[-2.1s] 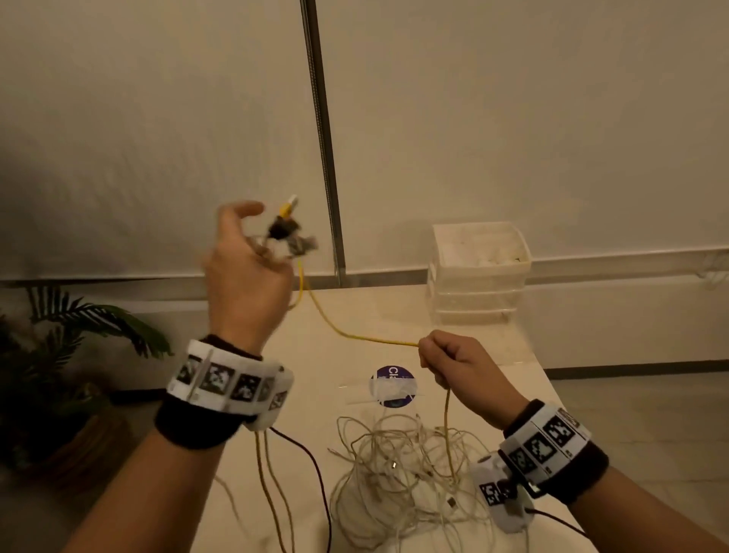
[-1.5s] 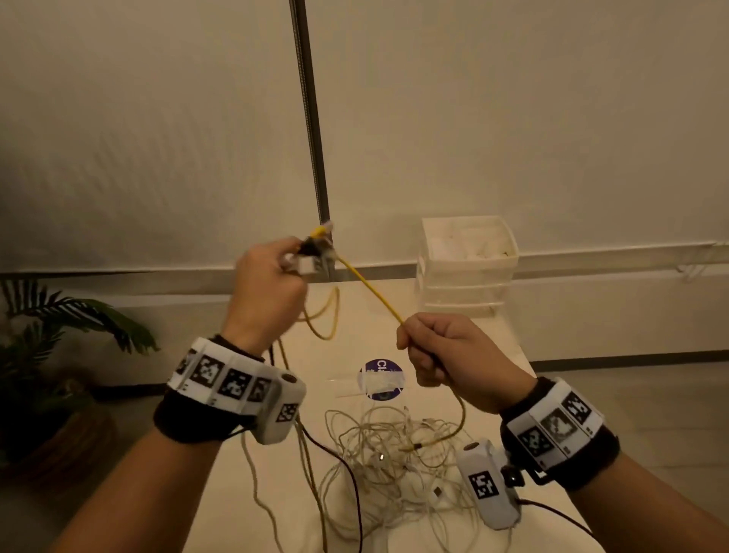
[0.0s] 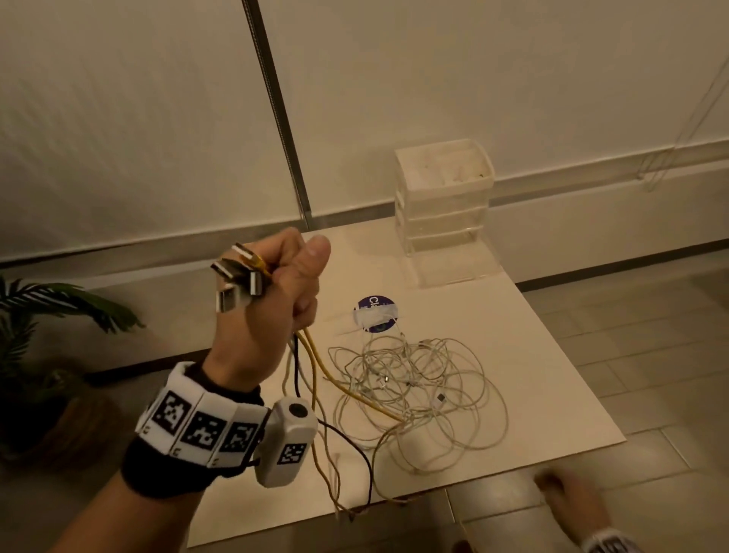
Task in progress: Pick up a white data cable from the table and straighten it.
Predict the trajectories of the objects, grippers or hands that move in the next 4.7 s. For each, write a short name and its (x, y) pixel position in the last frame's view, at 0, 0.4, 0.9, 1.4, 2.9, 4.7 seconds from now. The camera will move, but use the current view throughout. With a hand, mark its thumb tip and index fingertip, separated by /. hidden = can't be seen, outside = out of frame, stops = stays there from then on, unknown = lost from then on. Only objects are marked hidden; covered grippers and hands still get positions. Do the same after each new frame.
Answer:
bundle of data cables: (245, 285) (303, 303) (313, 300) (342, 222) (293, 191) (363, 252)
yellow data cable: (359, 399) (365, 433) (382, 432) (391, 368) (359, 307) (349, 357)
white data cable: hidden (428, 388) (442, 364) (423, 267) (373, 265) (403, 302)
left hand: (320, 244)/(289, 291) (348, 261)/(330, 326) (348, 263)/(343, 321) (370, 185)/(380, 213) (316, 159)/(354, 197) (344, 254)/(360, 250)
right hand: (550, 499)/(529, 489) (447, 402)/(430, 387) (442, 363)/(446, 362) (415, 172)/(407, 168) (349, 231)/(365, 182) (375, 259)/(371, 274)

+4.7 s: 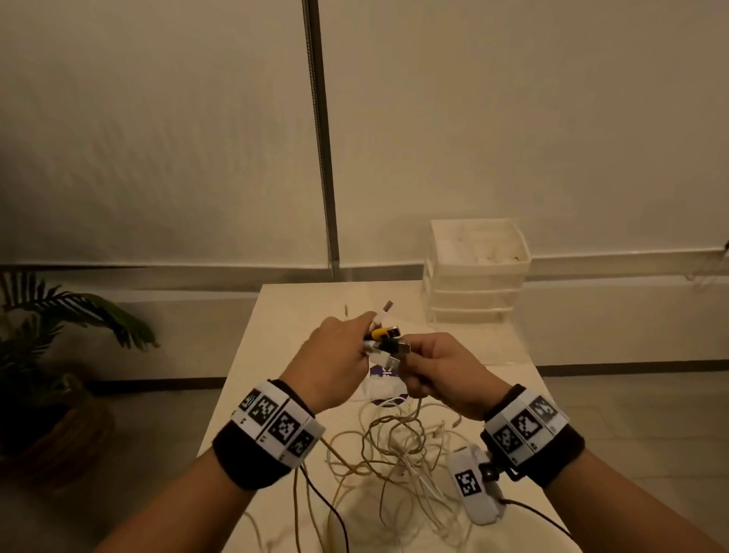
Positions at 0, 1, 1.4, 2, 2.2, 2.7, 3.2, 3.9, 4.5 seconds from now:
bundle of data cables: (382, 344) hidden hidden hidden (240, 467) (305, 413) (312, 375) (317, 350) (180, 294)
yellow data cable: (347, 465) hidden hidden hidden outside outside outside (340, 518) (308, 481)
white data cable: (417, 408) hidden hidden hidden outside (388, 536) (384, 530) hidden hidden
white data cable: hidden hidden hidden hidden hidden (410, 430) (411, 367) (362, 427) (350, 404)

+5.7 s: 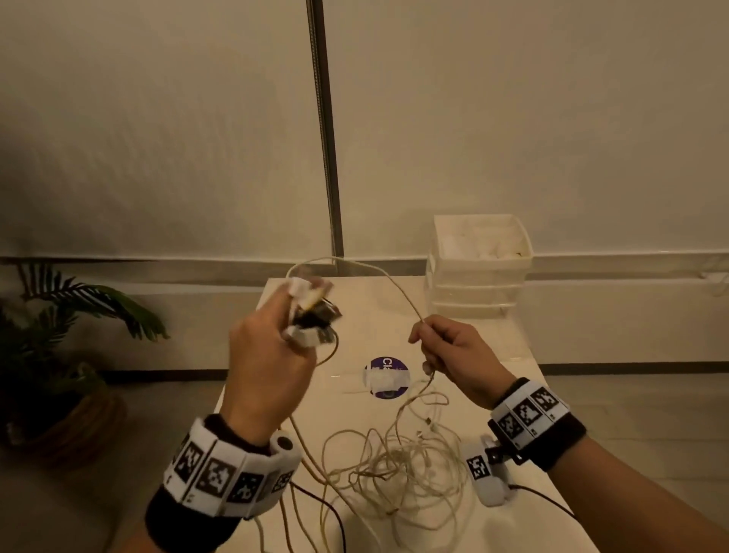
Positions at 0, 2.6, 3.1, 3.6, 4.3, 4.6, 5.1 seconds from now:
bundle of data cables: (311, 316) hidden (254, 362) (309, 332) (307, 330) (289, 350) (337, 351)
white data cable: (399, 288) hidden outside hidden hidden hidden hidden
white data cable: hidden (446, 441) (446, 441) (432, 423) (368, 406) (344, 429) (359, 402)

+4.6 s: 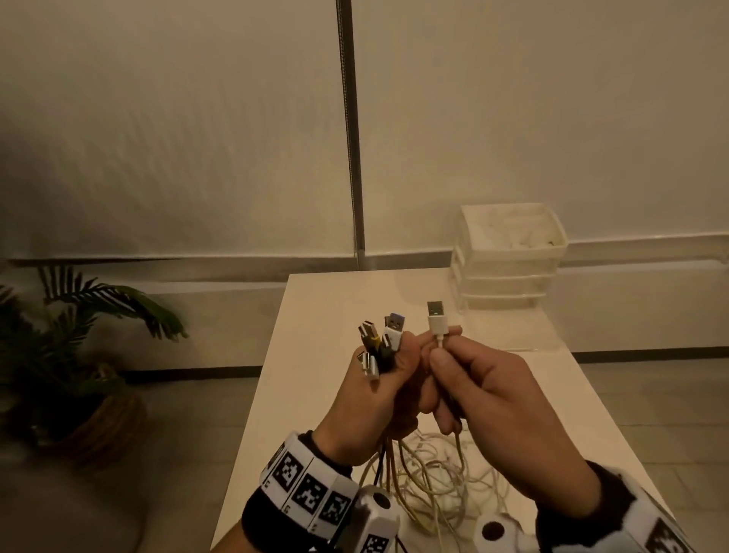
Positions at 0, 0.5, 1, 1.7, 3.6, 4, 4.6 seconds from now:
bundle of data cables: (379, 348) (423, 347) (280, 317) (444, 370) (452, 406) hidden hidden
white data cable: (453, 428) (455, 399) (421, 398) (504, 416) (520, 482) hidden hidden
left hand: (417, 332)/(454, 340) (458, 341)/(473, 334) (308, 291)/(335, 327) (442, 380)/(462, 391) (438, 427)/(460, 327) unknown
right hand: (432, 351)/(425, 391) (468, 365)/(464, 396) (464, 420)/(469, 452) (473, 352)/(480, 378) (496, 411)/(497, 452) unknown

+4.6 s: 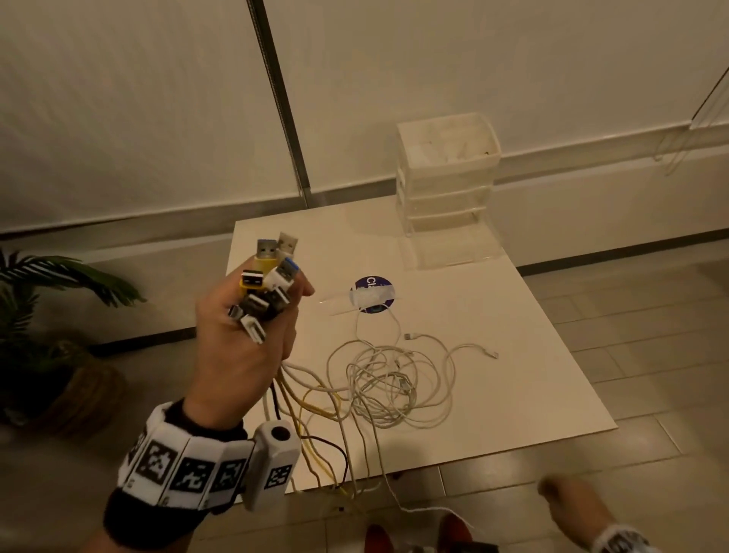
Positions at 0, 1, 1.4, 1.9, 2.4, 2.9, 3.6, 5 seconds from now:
bundle of data cables: hidden (305, 263) (296, 252) (259, 247) (236, 262) (312, 253) (174, 213) (293, 219)
white data cable: (442, 359) (442, 359) (458, 345) (417, 231) (365, 220) (367, 301) (325, 276) (390, 213)

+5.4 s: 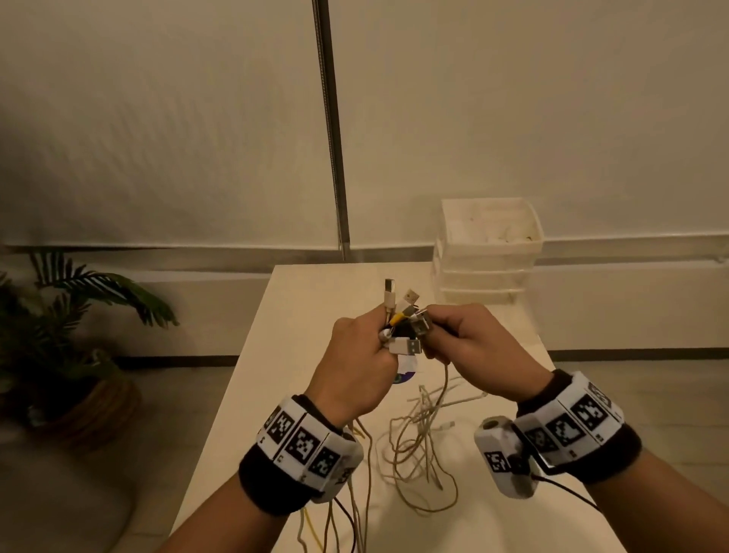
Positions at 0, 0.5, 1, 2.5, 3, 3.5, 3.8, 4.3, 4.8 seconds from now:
bundle of data cables: (403, 328) (254, 265) (412, 329) hidden hidden (190, 417) (210, 410) (306, 355) (423, 313)
white data cable: (442, 390) (391, 331) (432, 393) hidden hidden hidden hidden hidden hidden
white data cable: hidden hidden hidden (421, 498) (421, 498) (421, 498) (399, 476) (426, 452) (507, 487)
left hand: (394, 341)/(413, 340) (270, 266)/(284, 277) (384, 340)/(406, 324) unknown
right hand: (420, 325)/(419, 348) (426, 347)/(413, 362) (422, 332)/(404, 338) unknown

